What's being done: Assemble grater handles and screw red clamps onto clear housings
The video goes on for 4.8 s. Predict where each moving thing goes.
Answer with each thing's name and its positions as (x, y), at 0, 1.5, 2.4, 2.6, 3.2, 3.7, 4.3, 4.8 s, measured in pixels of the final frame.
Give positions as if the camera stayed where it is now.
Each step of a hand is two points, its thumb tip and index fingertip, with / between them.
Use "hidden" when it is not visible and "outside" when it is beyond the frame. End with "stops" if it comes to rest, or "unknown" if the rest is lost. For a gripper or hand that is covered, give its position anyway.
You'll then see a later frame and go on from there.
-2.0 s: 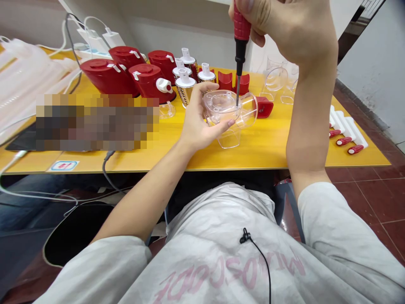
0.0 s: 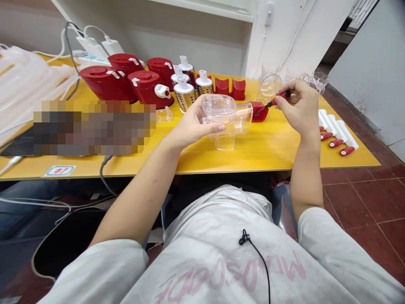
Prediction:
red and black screwdriver: (279, 98) (273, 98) (277, 98) (278, 96) (290, 88) (291, 84) (265, 96) (261, 99)
left hand: (227, 131)/(223, 100) (229, 131)/(224, 101) (229, 129)/(225, 100) (229, 130)/(223, 100) (232, 133)/(220, 91) (234, 133)/(224, 96) stops
right hand: (273, 94)/(276, 93) (266, 98)/(269, 96) (272, 92)/(275, 89) (274, 90)/(277, 87) (302, 73)/(304, 69) (322, 78)/(328, 63) (283, 89)/(287, 79) (274, 94)/(277, 82)

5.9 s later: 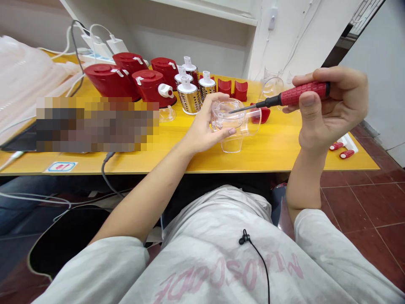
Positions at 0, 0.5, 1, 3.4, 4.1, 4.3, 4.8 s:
red and black screwdriver: (282, 99) (275, 104) (227, 107) (201, 70) (241, 36) (231, 46) (228, 55)
left hand: (236, 138)/(229, 98) (219, 137)/(223, 83) (231, 134)/(225, 115) (210, 98)/(210, 92) (227, 144)/(224, 95) (229, 138)/(226, 109) (230, 136)/(227, 110)
right hand: (306, 94)/(315, 77) (297, 99)/(304, 75) (266, 126)/(276, 64) (232, 36)/(223, 1) outside (234, 18)/outside (235, 32)/outside

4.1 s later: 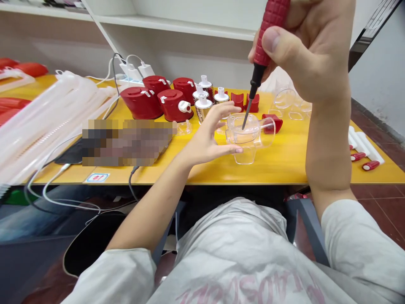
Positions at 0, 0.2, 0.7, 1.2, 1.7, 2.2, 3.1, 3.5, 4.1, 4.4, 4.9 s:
red and black screwdriver: (261, 61) (251, 70) (248, 77) (248, 80) (243, 78) (241, 79) stops
left hand: (243, 157)/(239, 110) (244, 151)/(241, 122) stops
right hand: (276, 32)/outside (256, 49)/outside (255, 59)/(232, 23) (247, 62)/(232, 12) (242, 56)/(224, 17) (241, 49)/(235, 28) (237, 55)/(229, 36) (240, 48)/(227, 40) (242, 41)/(230, 39) (241, 41)/(229, 37) (245, 41)/(231, 36)

